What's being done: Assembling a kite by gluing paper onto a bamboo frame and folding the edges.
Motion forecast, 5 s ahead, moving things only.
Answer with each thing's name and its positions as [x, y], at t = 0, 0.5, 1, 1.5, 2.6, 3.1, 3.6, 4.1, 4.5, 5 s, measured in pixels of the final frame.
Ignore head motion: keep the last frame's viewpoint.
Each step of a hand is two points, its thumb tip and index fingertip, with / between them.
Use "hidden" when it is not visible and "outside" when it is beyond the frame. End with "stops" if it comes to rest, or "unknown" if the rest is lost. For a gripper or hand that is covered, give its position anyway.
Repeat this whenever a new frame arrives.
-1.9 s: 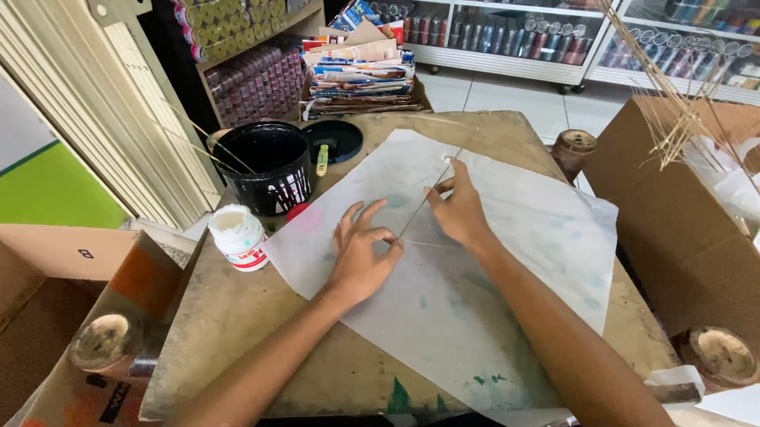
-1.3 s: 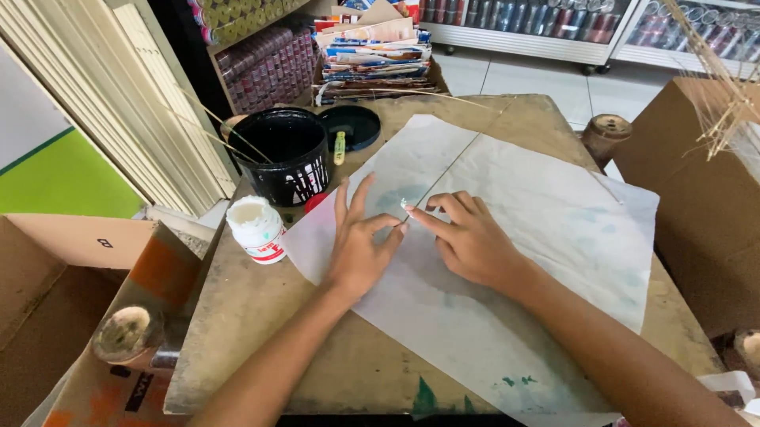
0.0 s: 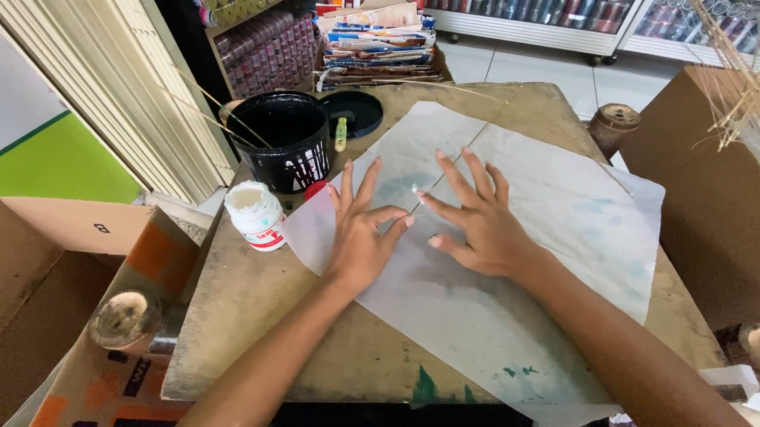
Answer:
bamboo kite frame with string: [464, 149] [465, 152] [466, 153] [466, 148] [469, 151] [472, 157] [469, 152] [470, 156] [471, 158] [471, 171]
left hand: [409, 220]/[411, 220] [411, 222]/[412, 222] [414, 224]/[415, 224] [411, 220]/[411, 221] [413, 222]/[414, 222] [414, 228]/[415, 231] [405, 226]/[408, 229] [410, 229]/[410, 234] [410, 235]/[409, 238] [417, 247]/[416, 250]
right hand: [425, 243]/[418, 200] [426, 246]/[416, 202] [420, 270]/[419, 200] [422, 248]/[432, 192] [426, 250]/[414, 214] [444, 220]/[443, 195] [457, 215]/[455, 190] [457, 212]/[459, 191] [464, 206]/[463, 195] [474, 196]/[463, 180]

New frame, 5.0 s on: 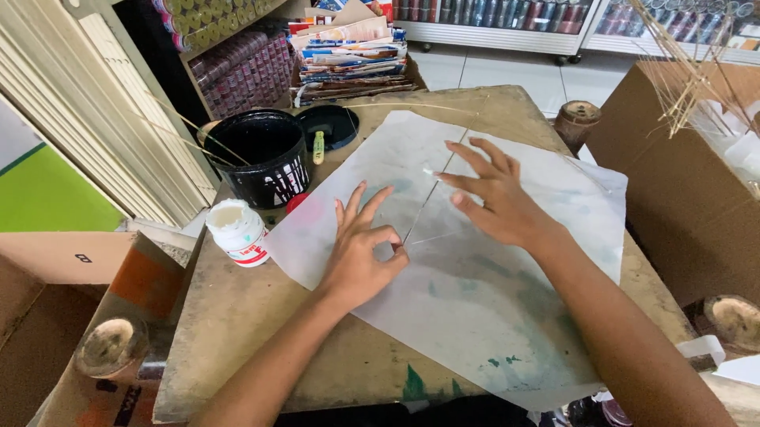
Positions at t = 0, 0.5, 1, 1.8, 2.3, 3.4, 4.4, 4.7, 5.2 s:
white glue jar with red label: [239, 234] [239, 234] [239, 234] [239, 234] [239, 234] [239, 234] [239, 234] [239, 234] [258, 230]
left hand: [399, 251]/[398, 253] [394, 246]/[393, 249] [398, 250]/[398, 251] [380, 207]/[381, 195] [388, 220]/[388, 215] [372, 217]/[375, 219] [225, 240]/[240, 226] [199, 252]/[212, 208] [267, 250]/[256, 204]
right hand: [448, 196]/[438, 182] [451, 194]/[452, 181] [458, 188]/[453, 181] [454, 198]/[412, 191] [444, 208]/[403, 211] [466, 181]/[421, 180] [281, 230]/[265, 206] [268, 247]/[252, 218] [296, 251]/[282, 227]

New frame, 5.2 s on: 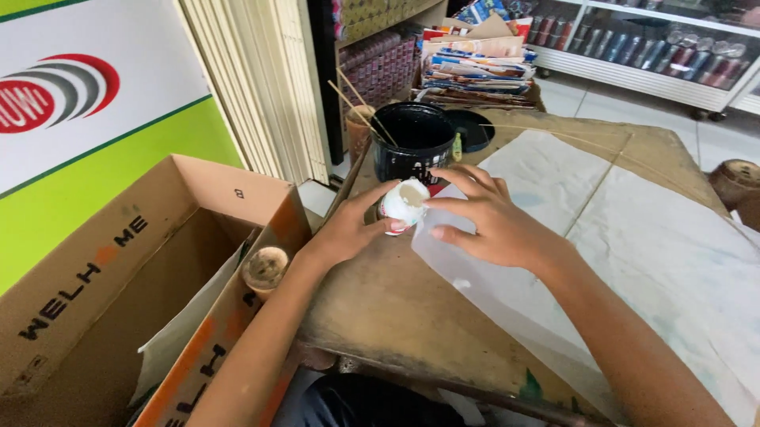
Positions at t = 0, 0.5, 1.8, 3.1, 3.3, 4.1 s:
white glue jar with red label: [403, 206] [415, 202] [441, 222] [399, 206] stops
left hand: [403, 225]/[401, 183] [410, 220]/[414, 182] [432, 239]/[443, 200] [397, 186]/[382, 153] [454, 207]/[456, 187] [548, 306]/[528, 280]
right hand: [435, 233]/[424, 209] [468, 238]/[449, 212] [480, 254]/[454, 240] [548, 219]/[548, 182] [545, 244]/[564, 198] [605, 242]/[585, 219]

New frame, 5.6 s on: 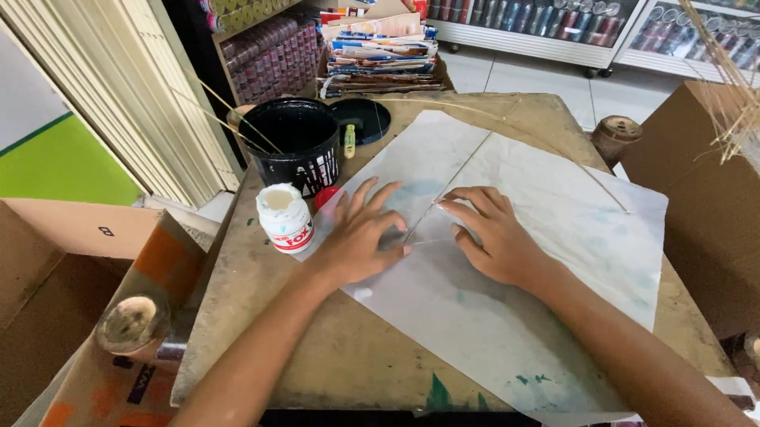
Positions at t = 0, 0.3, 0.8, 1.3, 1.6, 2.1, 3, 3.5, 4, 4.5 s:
bamboo kite frame with string: [461, 170] [458, 169] [461, 167] [462, 163] [466, 163] [470, 167] [472, 180] [471, 182] [465, 171] [475, 184]
left hand: [402, 252]/[400, 237] [399, 241]/[396, 238] [403, 248]/[399, 233] [399, 239]/[393, 236] [406, 240]/[399, 238] [417, 251]/[404, 253] [427, 266]/[412, 269] [428, 256]/[412, 266] [421, 241]/[404, 241] [440, 266]/[420, 266]
right hand: [456, 226]/[437, 207] [428, 237]/[417, 207] [434, 230]/[422, 199] [436, 229]/[427, 200] [433, 238]/[422, 205] [447, 241]/[436, 213] [478, 209]/[477, 194] [458, 230]/[446, 219] [437, 257]/[419, 219] [474, 204]/[472, 193]

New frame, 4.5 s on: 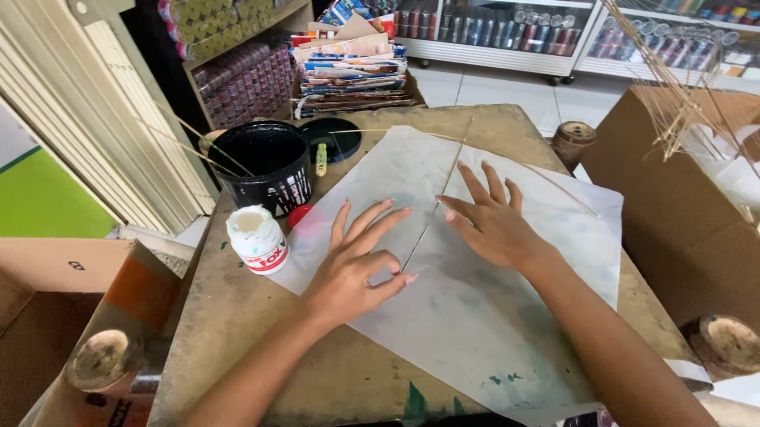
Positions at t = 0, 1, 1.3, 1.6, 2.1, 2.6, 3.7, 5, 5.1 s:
bamboo kite frame with string: [442, 193] [437, 214] [441, 217] [443, 219] [451, 218] [445, 219] [449, 218] [462, 210] [466, 210]
left hand: [413, 275]/[393, 276] [429, 230]/[426, 226] [443, 245]/[435, 241] [441, 253]/[437, 242] [441, 253]/[437, 245] [445, 255]/[442, 250] [434, 248]/[444, 246] [443, 271]/[451, 251] [444, 272]/[451, 252]
right hand: [444, 213]/[443, 202] [466, 215]/[440, 192] [482, 218]/[440, 204] [484, 226]/[445, 214] [498, 230]/[458, 208] [482, 231]/[442, 216] [483, 214]/[465, 208] [497, 215]/[460, 205] [501, 213]/[463, 199]

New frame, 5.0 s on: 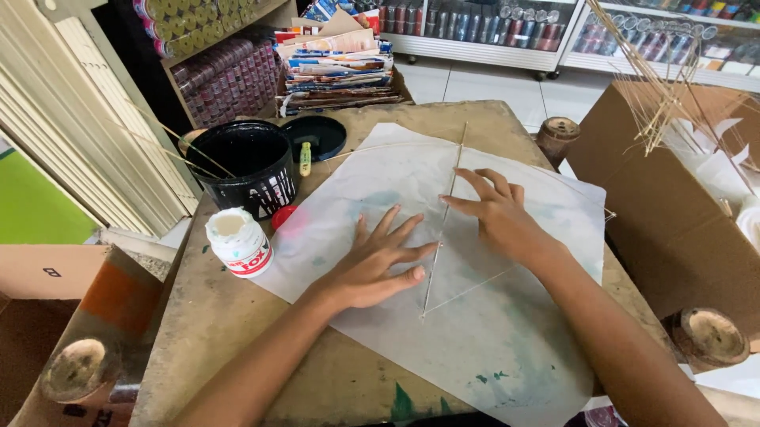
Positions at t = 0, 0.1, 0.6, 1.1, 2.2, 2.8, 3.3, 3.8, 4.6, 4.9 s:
bamboo kite frame with string: [446, 209] [451, 208] [440, 225] [444, 234] [444, 253] [444, 257] [441, 253] [440, 237] [446, 261] [445, 261]
left hand: [427, 271]/[436, 250] [428, 272]/[437, 251] [428, 265]/[431, 249] [435, 275]/[439, 267] [436, 273]/[436, 256] [448, 285]/[451, 260] [443, 286]/[447, 253] [438, 276]/[445, 255] [441, 281]/[446, 264] [448, 288]/[448, 266]
right hand: [483, 212]/[445, 203] [486, 210]/[448, 197] [487, 212]/[456, 181] [471, 220]/[448, 187] [491, 234]/[439, 218] [488, 236]/[442, 215] [491, 229]/[443, 213] [489, 227]/[438, 213] [486, 234]/[439, 225] [494, 236]/[445, 233]

